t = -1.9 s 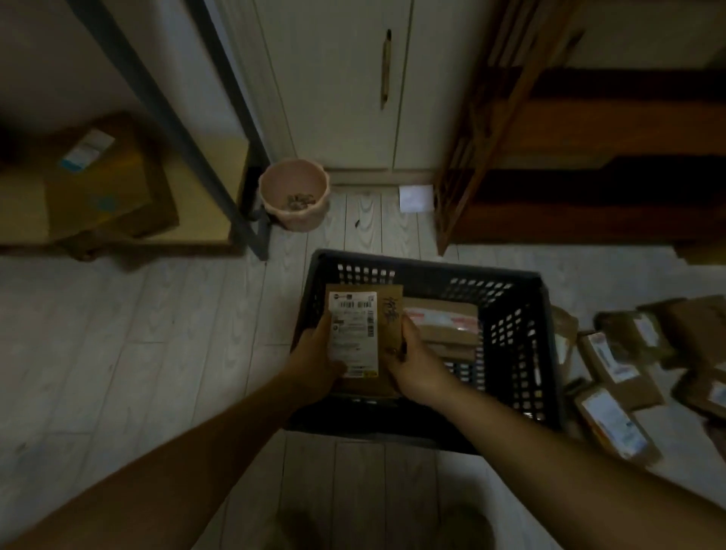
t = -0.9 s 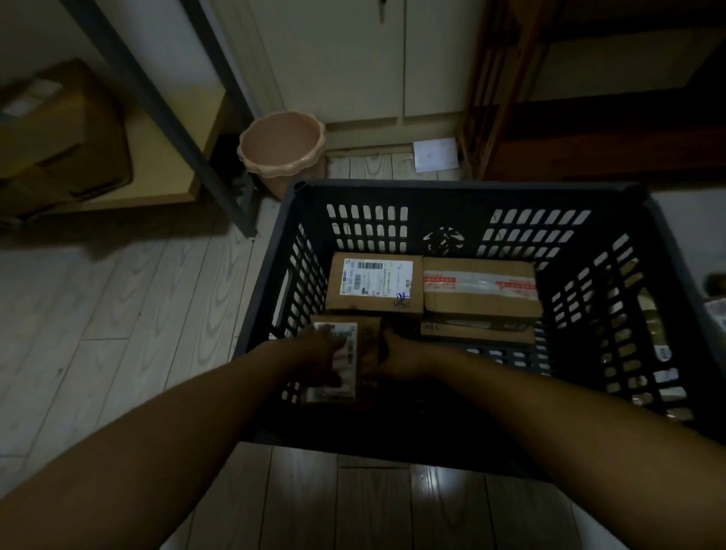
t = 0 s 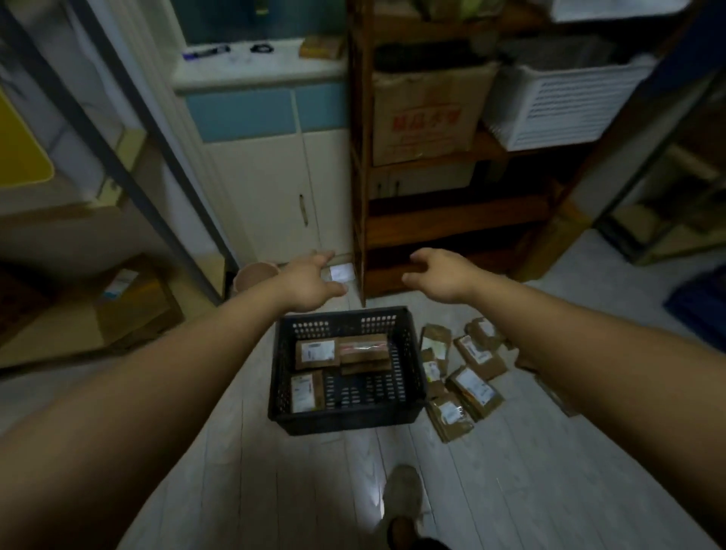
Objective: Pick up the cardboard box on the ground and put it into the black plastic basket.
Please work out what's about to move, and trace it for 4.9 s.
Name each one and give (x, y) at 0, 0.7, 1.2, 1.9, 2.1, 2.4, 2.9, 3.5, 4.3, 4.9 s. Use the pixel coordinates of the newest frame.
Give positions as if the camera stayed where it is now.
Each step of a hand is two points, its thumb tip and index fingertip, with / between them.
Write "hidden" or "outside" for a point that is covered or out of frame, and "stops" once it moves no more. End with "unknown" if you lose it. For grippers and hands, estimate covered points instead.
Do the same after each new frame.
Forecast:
flat cardboard box with white label and handwriting: (546, 360) (546, 360) (546, 360) (546, 360) (546, 360) (546, 360) (546, 362) (584, 344) outside outside
left hand: (348, 283)/(327, 248) outside outside outside/(699, 226) (700, 275)/(665, 266) (638, 334)/(609, 328) (568, 362)/(568, 362) (608, 356)/(586, 346) outside outside
right hand: (400, 271)/(409, 249) outside outside outside outside (675, 314)/(664, 308) (569, 351)/(570, 353) (622, 341)/(615, 337) outside outside

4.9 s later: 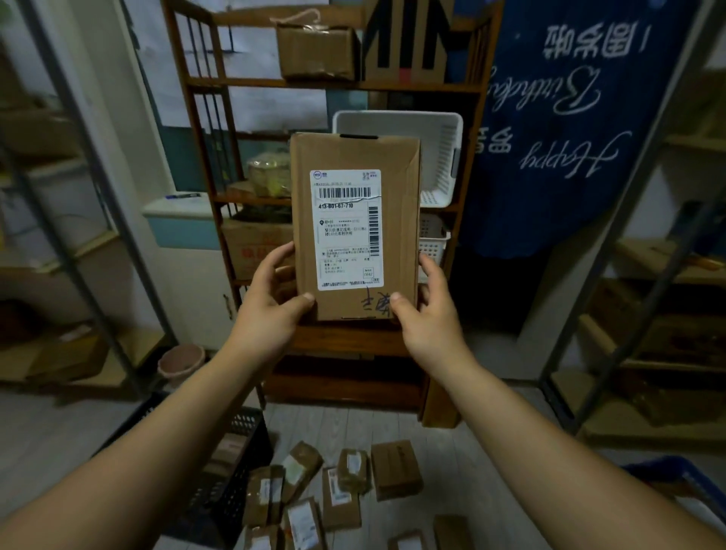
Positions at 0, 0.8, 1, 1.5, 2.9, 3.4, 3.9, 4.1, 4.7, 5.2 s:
flat cardboard box with white label and handwriting: (355, 227) (100, 302) (98, 300) (111, 288) (194, 479) (199, 488) (191, 489) (181, 481) stops
left hand: (311, 291)/(296, 239) (18, 351)/(12, 306) (17, 336)/(23, 296) (33, 296)/(26, 292) (155, 482)/(173, 465) unknown
right hand: (392, 291)/(414, 247) (93, 323)/(125, 287) (95, 294)/(122, 265) (127, 278)/(149, 271) (189, 490)/(204, 470) (189, 489)/(197, 485) (187, 492)/(196, 485) (186, 479)/(190, 479) (142, 404)/(157, 405) (130, 388)/(174, 376)

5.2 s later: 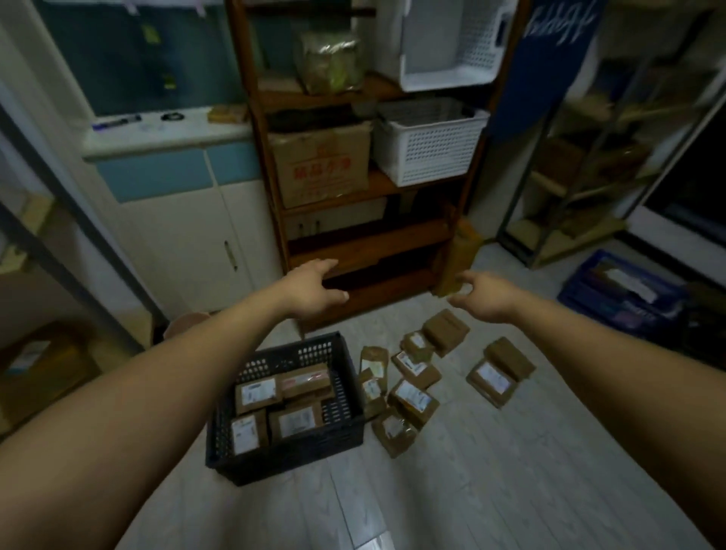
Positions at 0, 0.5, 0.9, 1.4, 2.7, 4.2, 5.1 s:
creased cardboard box with clear tape: (510, 357) (510, 357) (510, 357) (510, 357) (512, 358) (664, 118) (490, 196)
left hand: (349, 291)/(335, 256) (626, 275)/(594, 236) (635, 259)/(607, 232) (610, 226)/(585, 217) (510, 356)/(510, 358) (690, 132)/(614, 117) (460, 213)/(415, 204)
right hand: (444, 292)/(455, 274) (713, 313)/(706, 290) (697, 286)/(692, 269) (658, 243)/(654, 236) (511, 357)/(508, 356) (663, 122)/(642, 110) (516, 183)/(497, 172)

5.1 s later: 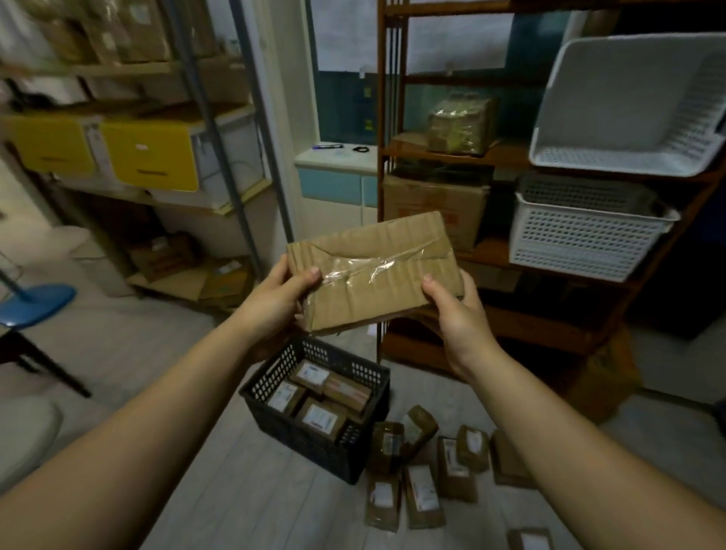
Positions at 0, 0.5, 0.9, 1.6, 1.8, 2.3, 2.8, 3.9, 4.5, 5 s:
creased cardboard box with clear tape: (374, 272) (312, 257) (302, 263) (312, 366) (317, 399) (314, 414) stops
left hand: (319, 270)/(316, 250) (274, 246)/(265, 236) (273, 258)/(276, 242) (291, 359)/(297, 341) (298, 392)/(301, 374) (305, 401)/(308, 393) (278, 341)/(288, 333) (578, 464)/(582, 406) outside (629, 435)/(587, 405)
right hand: (423, 275)/(437, 260) (337, 261)/(355, 248) (311, 271)/(340, 254) (313, 368)/(337, 359) (319, 402)/(337, 395) (316, 410)/(326, 409) (318, 353)/(323, 351) outside outside outside

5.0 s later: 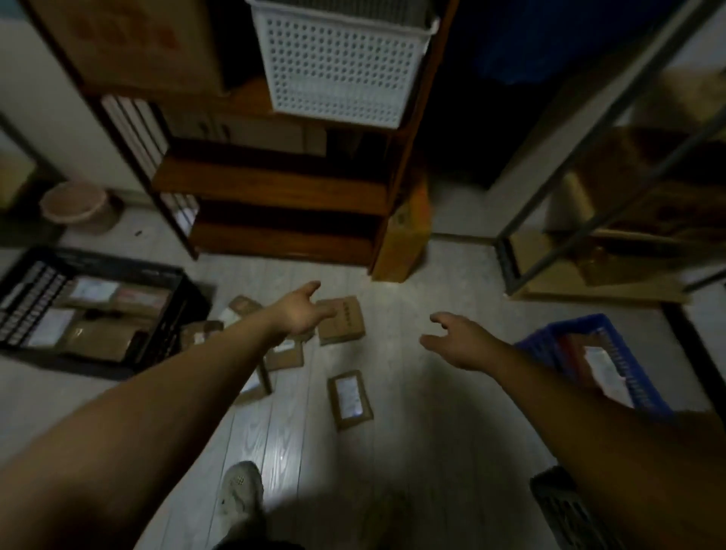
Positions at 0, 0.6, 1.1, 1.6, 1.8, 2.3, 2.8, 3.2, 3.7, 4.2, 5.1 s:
flat cardboard box with white and blue label: (349, 399) (349, 399) (348, 364) (353, 325) (352, 315) (346, 220) (223, 132) outside outside outside outside
left hand: (340, 304)/(317, 277) (341, 402)/(322, 387) (345, 376)/(336, 358) (340, 350)/(333, 323) (340, 342)/(333, 315) (315, 240)/(301, 191) (17, 154)/outside outside outside outside outside
right hand: (417, 335)/(432, 313) (360, 397)/(372, 384) (355, 375)/(356, 367) (361, 347)/(372, 326) (361, 338)/(372, 317) (363, 243)/(383, 208) (286, 42)/outside outside outside outside outside

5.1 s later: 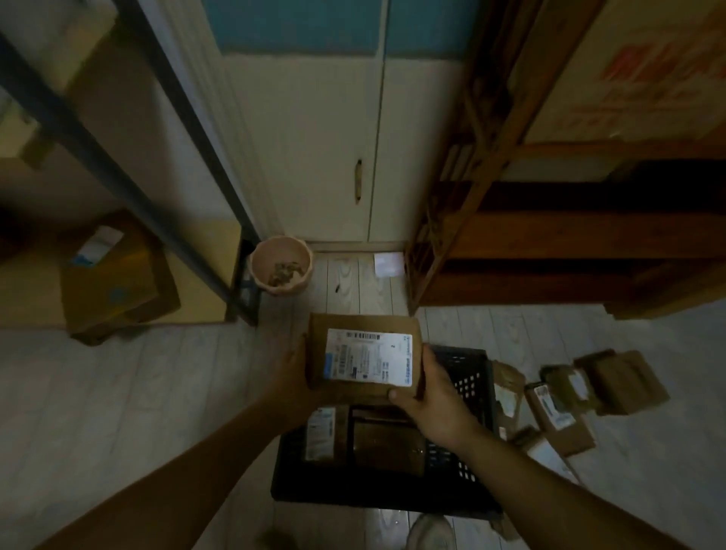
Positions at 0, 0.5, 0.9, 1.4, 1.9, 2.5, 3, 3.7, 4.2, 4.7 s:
flat cardboard box with white and blue label: (365, 358) (351, 380) (346, 379) (346, 380) (346, 380) (346, 380) (346, 380) (346, 380) hidden hidden
square cardboard box with printed Chinese characters: (623, 381) (623, 381) (623, 381) (623, 381) (623, 381) (623, 381) (623, 381) (623, 381) (620, 380) (629, 347)
left hand: (351, 391)/(340, 344) (334, 394)/(324, 376) (339, 392)/(326, 369) (362, 397)/(338, 364) outside unknown
right hand: (388, 392)/(401, 340) (363, 401)/(376, 372) (359, 396)/(374, 375) (466, 397)/(468, 389) outside unknown

